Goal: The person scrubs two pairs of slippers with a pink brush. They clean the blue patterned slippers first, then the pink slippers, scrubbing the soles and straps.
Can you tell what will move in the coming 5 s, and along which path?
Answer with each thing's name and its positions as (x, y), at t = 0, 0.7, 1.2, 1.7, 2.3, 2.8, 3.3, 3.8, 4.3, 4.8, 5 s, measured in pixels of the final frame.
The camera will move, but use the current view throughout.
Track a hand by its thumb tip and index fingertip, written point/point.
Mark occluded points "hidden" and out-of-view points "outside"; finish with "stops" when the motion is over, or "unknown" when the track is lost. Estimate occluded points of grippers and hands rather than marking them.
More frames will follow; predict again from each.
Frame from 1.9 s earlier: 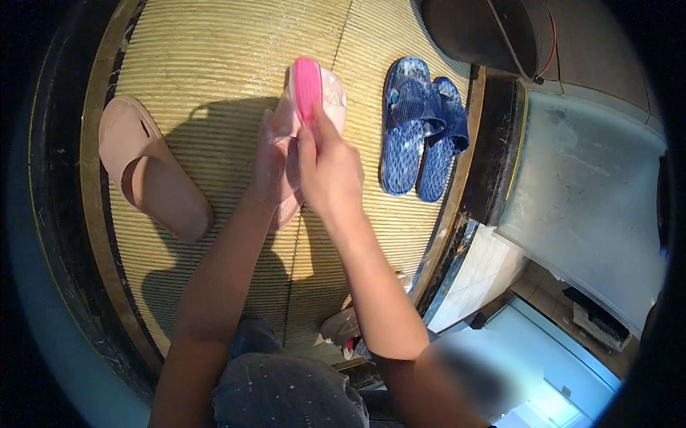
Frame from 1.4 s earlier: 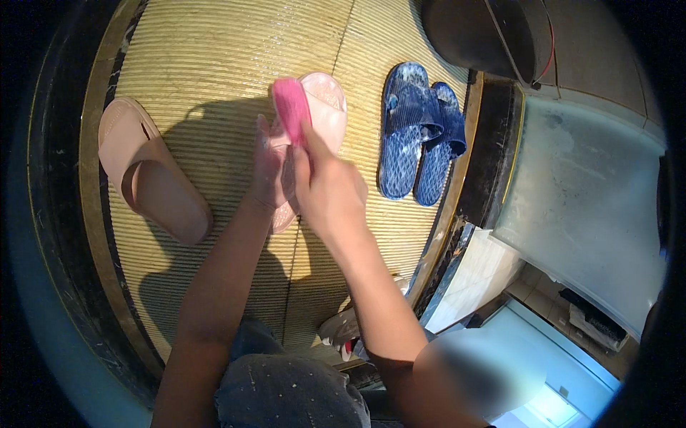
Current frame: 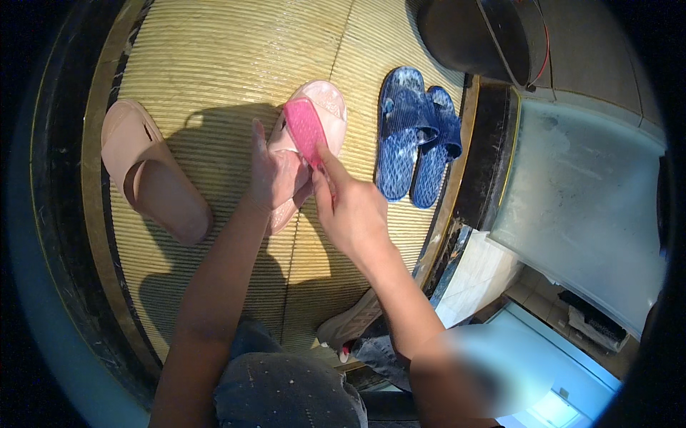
pink scrub brush: (310, 141) (341, 120) (341, 164) (306, 203) (283, 261) (368, 126) (313, 219) (293, 193) (309, 225) (301, 195) (299, 183)
pink slipper: (301, 155) (306, 151) (304, 152) (298, 149) (296, 155) (344, 107) (353, 108) stops
pink slipper: (153, 173) (153, 173) (153, 173) (153, 173) (153, 173) (154, 175) (270, 161) (279, 155) (277, 157) stops
left hand: (249, 118)/(311, 107) (267, 114)/(320, 112) (279, 118)/(321, 120) (316, 155)/(314, 160) (306, 190)/(305, 177) (143, 154)/(141, 112) (282, 155)/(278, 107) (268, 136)/(275, 108) (288, 160)/(277, 112) stops
right hand: (318, 170)/(326, 144) (338, 144)/(348, 129) (342, 191)/(352, 169) (299, 230)/(308, 209) (282, 274)/(291, 249) (366, 155)/(374, 138) (316, 252)/(324, 228) (294, 212)/(300, 189) (308, 248)/(317, 224) (300, 218)/(309, 195) (298, 203)/(300, 184)

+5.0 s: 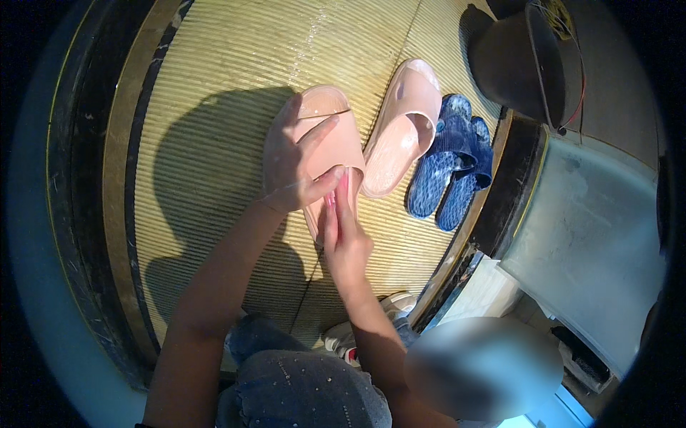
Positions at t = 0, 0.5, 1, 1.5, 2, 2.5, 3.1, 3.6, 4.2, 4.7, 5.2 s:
pink scrub brush: (337, 190) (327, 228) (331, 236) (341, 193) (336, 108) (333, 196) (401, 221) (401, 205) (362, 189) (350, 185) (347, 147)
pink slipper: (320, 160) (321, 161) (324, 159) (323, 159) (328, 158) (327, 158) (313, 168) (341, 120) (298, 131) (308, 133) (301, 159)
left hand: (336, 169)/(333, 119) (338, 166)/(335, 118) (336, 164)/(335, 115) (335, 164)/(334, 117) (338, 163)/(339, 115) (334, 164)/(340, 114) (292, 164)/(308, 110) (305, 147)/(369, 89) (320, 139)/(299, 115) (332, 104)/(339, 107) (304, 135)/(327, 130)
right hand: (333, 210)/(338, 192) (327, 251)/(334, 225) (324, 259)/(335, 237) (336, 221)/(346, 198) (336, 176)/(344, 157) (326, 224)/(340, 200) (391, 256)/(389, 232) (391, 242)/(390, 212) (365, 220)/(366, 194) (346, 220)/(350, 195) (334, 186)/(350, 162)

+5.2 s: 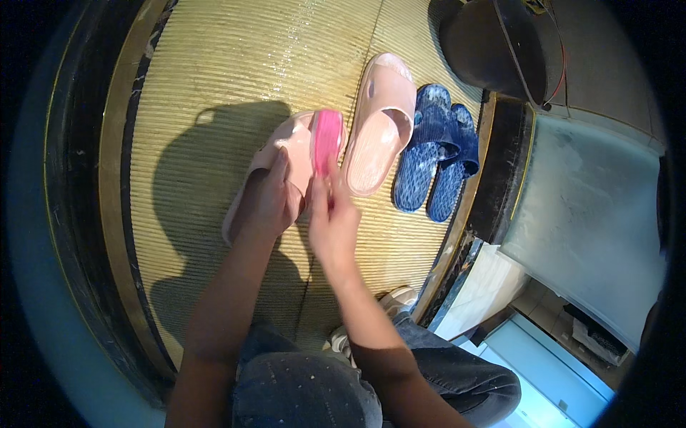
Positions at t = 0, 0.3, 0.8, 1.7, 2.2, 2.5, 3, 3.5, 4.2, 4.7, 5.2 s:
pink scrub brush: (326, 152) (317, 189) (332, 176) (298, 165) (285, 162) (271, 188) (277, 186) (339, 133) (291, 226) (325, 175) (405, 138)
pink slipper: (283, 169) (283, 173) (286, 172) (285, 172) (287, 173) (290, 172) (287, 173) (290, 183) (304, 188) (295, 189) (285, 178)
left hand: (282, 146)/(305, 138) (283, 147)/(304, 135) (282, 148)/(308, 137) (253, 142)/(294, 134) (242, 148)/(288, 139) (245, 146)/(294, 134) (233, 148)/(287, 135) (314, 163)/(317, 143) (335, 190)/(329, 164) (335, 188)/(323, 157) (333, 190)/(314, 161)
right hand: (317, 191)/(331, 166) (317, 222)/(330, 195) (321, 207)/(332, 186) (297, 198)/(309, 170) (286, 196)/(299, 165) (279, 229)/(288, 195) (297, 212)/(299, 193) (351, 168)/(351, 142) (331, 246)/(315, 213) (353, 214)/(348, 179) (427, 174)/(417, 146)

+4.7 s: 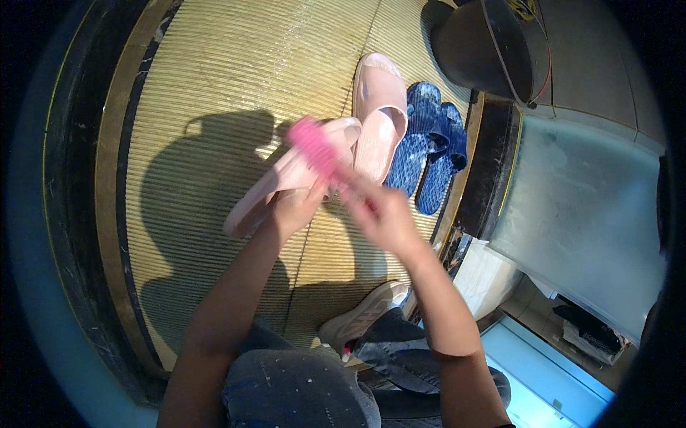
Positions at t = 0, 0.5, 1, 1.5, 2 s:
pink scrub brush: (325, 158) (401, 128) (359, 184) (339, 204) (339, 133)
pink slipper: (294, 174) (284, 163) (241, 161) (283, 171) (299, 168)
left hand: (333, 175)/(323, 145) (331, 176)/(313, 149) (272, 184)/(266, 164) (275, 140)/(284, 132) (294, 142)/(303, 133)
right hand: (351, 197)/(347, 163) (421, 162)/(412, 137) (356, 212)/(362, 187) (343, 242)/(349, 212) (344, 187)/(348, 151)

